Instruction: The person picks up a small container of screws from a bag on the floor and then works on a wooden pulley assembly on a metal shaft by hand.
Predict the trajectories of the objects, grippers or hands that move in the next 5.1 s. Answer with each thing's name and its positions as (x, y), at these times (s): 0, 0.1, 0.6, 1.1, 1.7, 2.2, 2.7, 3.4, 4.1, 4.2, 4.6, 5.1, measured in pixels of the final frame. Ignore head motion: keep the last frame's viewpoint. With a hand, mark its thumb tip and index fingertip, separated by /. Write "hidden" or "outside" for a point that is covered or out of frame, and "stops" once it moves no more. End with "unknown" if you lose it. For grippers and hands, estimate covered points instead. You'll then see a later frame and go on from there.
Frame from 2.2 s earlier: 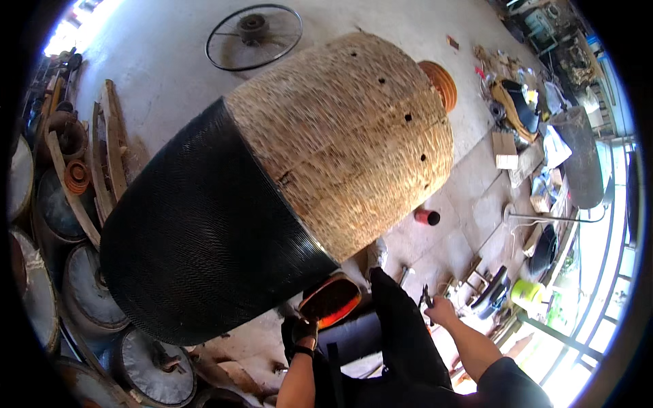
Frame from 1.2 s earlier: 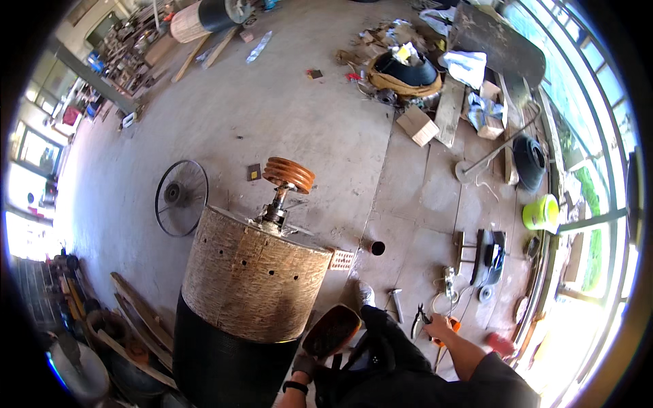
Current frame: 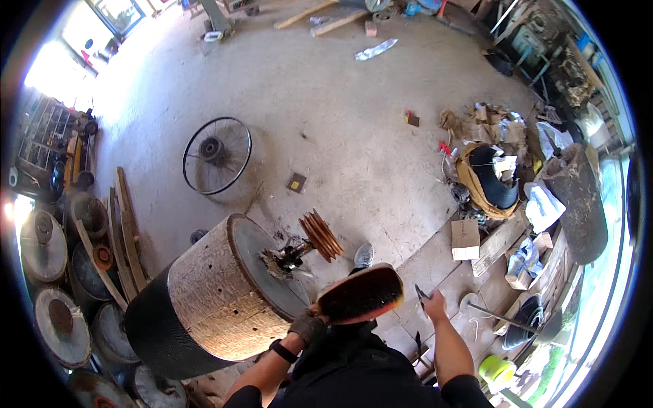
orange plastic container of nails: (360, 295) (350, 279) (307, 228) (411, 157) (497, 150) (516, 179) (546, 183) (529, 208) (528, 228) (529, 233) (523, 238) (525, 243)
black pliers: (421, 296) (413, 269) (312, 177) hidden hidden hidden hidden hidden hidden hidden hidden hidden
left hand: (326, 320)/(329, 310) (322, 307)/(322, 297) (301, 266)/(297, 266) (397, 183)/(397, 187) (482, 143)/(479, 139) (508, 169)/(507, 166) (543, 182)/(544, 181) (526, 199)/(527, 196) (522, 217)/(522, 217) (523, 221)/(523, 222) (519, 227)/(518, 226) (519, 229)/(516, 228)
right hand: (424, 302)/(431, 301) (414, 276)/(418, 274) (364, 217)/(364, 217) (486, 227)/(483, 230) (509, 258)/(505, 260) (497, 285)/(491, 287) (548, 276)/(544, 278) (523, 261)/(515, 274) (549, 233)/(546, 235) (545, 236)/(544, 237) (526, 261)/(526, 262) (522, 267)/(521, 267)

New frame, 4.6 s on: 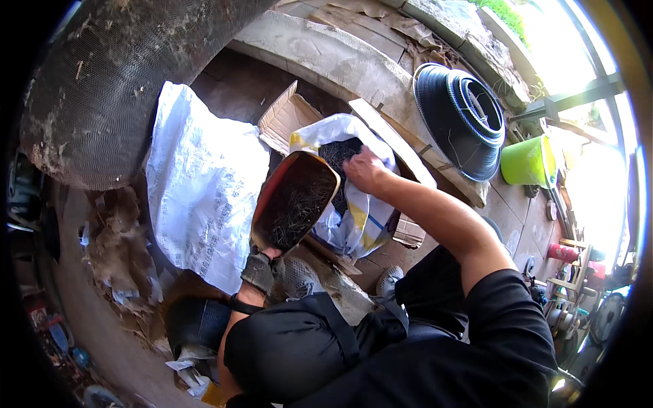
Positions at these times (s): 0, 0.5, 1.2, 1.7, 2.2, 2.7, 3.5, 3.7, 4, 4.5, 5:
orange plastic container of nails: (295, 201) (304, 186) (311, 200) (314, 202) (309, 204) (312, 205) (315, 202) stops
white sack with blue and yellow stripes: (352, 184) (364, 191) (363, 188) (363, 188) (363, 188) (363, 188) (363, 188) (363, 188) (363, 188) (363, 188) (358, 187)
left hand: (277, 240)/(275, 236) (282, 233)/(278, 231) (297, 242)/(296, 246) (301, 243)/(290, 236) (298, 248)/(290, 237) (298, 247)/(288, 239) (304, 235)/(292, 230) stops
right hand: (353, 176)/(355, 170) (377, 206)/(377, 203) (347, 173)/(355, 146) (341, 176)/(350, 150) (343, 179)/(349, 154) (343, 180)/(352, 155) (366, 198)/(361, 174) (364, 196)/(360, 176) (372, 193)/(369, 175) (355, 184)/(352, 173) (367, 208)/(361, 175)

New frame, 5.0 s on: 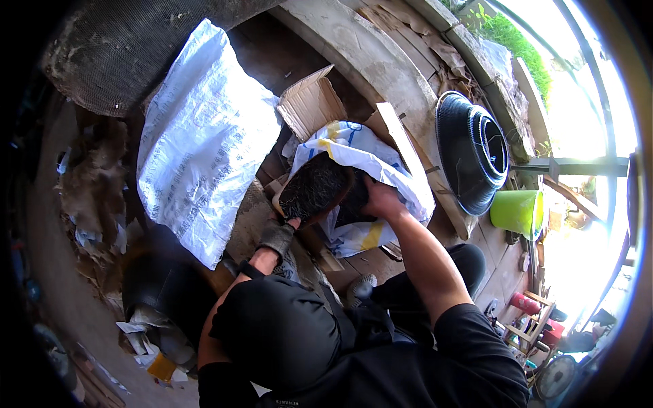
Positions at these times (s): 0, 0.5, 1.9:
right hand: (363, 211)/(366, 177) (369, 217)/(372, 182) (365, 219)/(365, 197)

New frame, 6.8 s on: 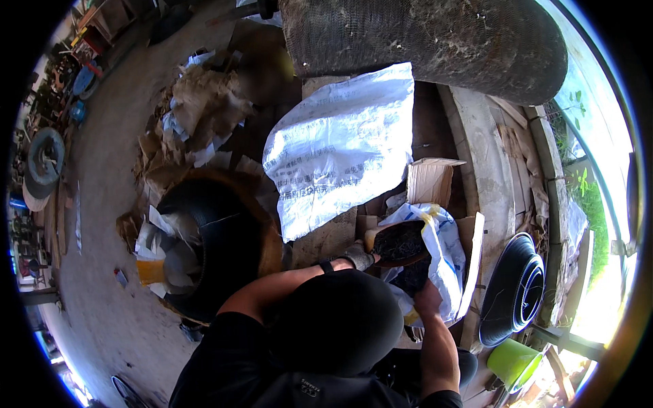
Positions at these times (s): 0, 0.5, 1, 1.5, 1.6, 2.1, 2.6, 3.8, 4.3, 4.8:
right hand: (421, 290)/(427, 278) (434, 289)/(437, 276) (422, 249)/(424, 241) (428, 268)/(439, 267) (421, 275)/(436, 268) (405, 278)/(431, 253) (404, 272)/(432, 253) (407, 267)/(434, 250) (408, 279)/(429, 258) (407, 273)/(430, 255)

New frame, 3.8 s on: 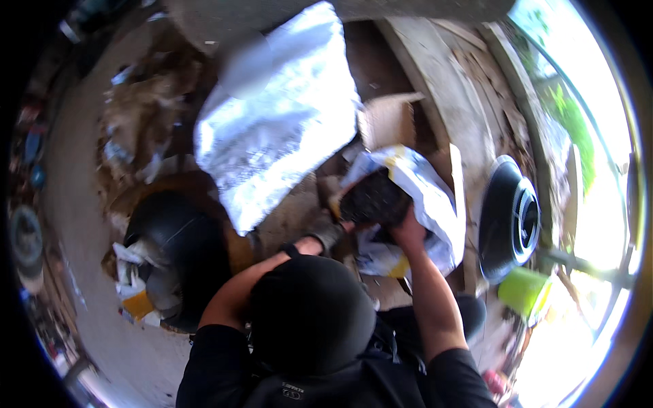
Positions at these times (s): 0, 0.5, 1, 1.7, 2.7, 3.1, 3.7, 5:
right hand: (388, 221)/(412, 197) (393, 233)/(409, 206) (390, 227)/(409, 203) (396, 229)/(406, 214) (393, 207)/(401, 199) (403, 239)/(414, 226) (421, 268)/(416, 254) (397, 242)/(400, 231)

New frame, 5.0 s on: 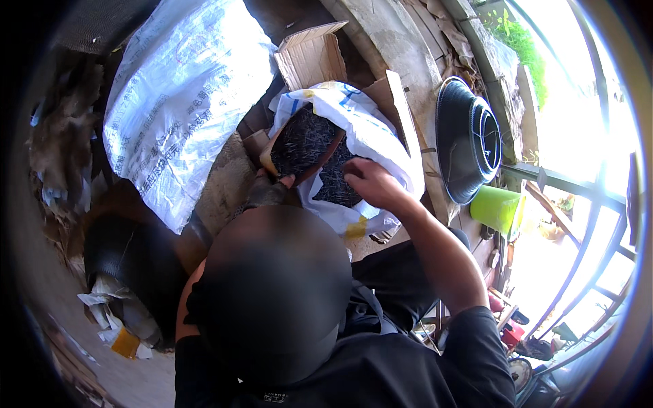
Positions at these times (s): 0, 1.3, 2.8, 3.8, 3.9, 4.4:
right hand: (346, 186)/(346, 171) (348, 197)/(336, 180) (346, 197)/(339, 183) (343, 170)/(349, 150) (335, 163)/(339, 154) (335, 158)/(339, 152)

